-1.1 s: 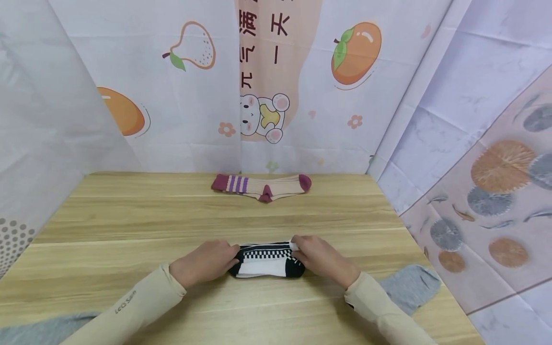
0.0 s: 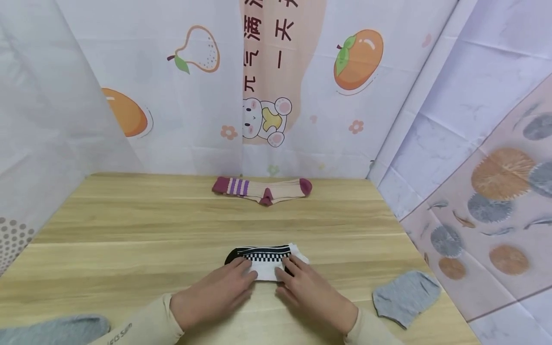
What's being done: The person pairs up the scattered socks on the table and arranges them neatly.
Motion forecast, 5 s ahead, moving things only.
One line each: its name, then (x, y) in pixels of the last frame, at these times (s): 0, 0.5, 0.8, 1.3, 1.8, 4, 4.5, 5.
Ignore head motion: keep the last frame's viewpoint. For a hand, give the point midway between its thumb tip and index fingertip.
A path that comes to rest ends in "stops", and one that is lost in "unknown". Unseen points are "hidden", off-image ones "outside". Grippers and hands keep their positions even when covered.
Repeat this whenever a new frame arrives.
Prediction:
black and white checkered socks: (267, 264) (266, 251) (265, 239) (266, 221) (265, 213) stops
gray ankle sock: (50, 333) (50, 333) (50, 333) (50, 333) (50, 333) outside (42, 343) (103, 307)
left hand: (249, 289) (248, 270) (249, 254) (253, 233) (253, 226) unknown
right hand: (273, 284) (272, 269) (273, 256) (273, 235) (271, 226) outside (85, 333) (158, 286)

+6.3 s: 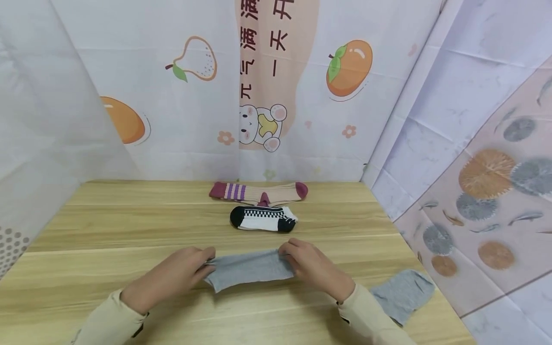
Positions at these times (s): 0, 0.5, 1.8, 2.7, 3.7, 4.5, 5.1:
gray ankle sock: (251, 268) (269, 268) (278, 274) stops
gray ankle sock: (403, 294) (403, 294) (403, 294) (403, 294) (404, 292) (344, 267) (282, 269)
left hand: (207, 271) (229, 270) (269, 266) (366, 306) (373, 298) (299, 258) (243, 261)
right hand: (280, 258) (295, 263) (359, 256) (414, 273) (422, 279) (372, 264) (314, 263)

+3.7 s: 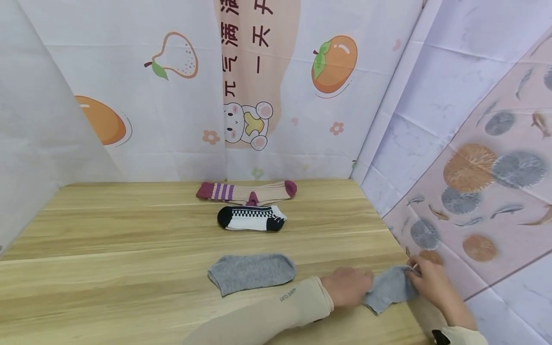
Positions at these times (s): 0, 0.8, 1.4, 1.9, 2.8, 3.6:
gray ankle sock: (391, 287) (330, 266) (266, 271) (251, 272) (248, 269) hidden
left hand: (361, 294) (286, 257) (229, 263) (219, 263) (238, 301) unknown
right hand: (409, 274) (360, 261) (301, 262) (283, 267) (265, 291) unknown

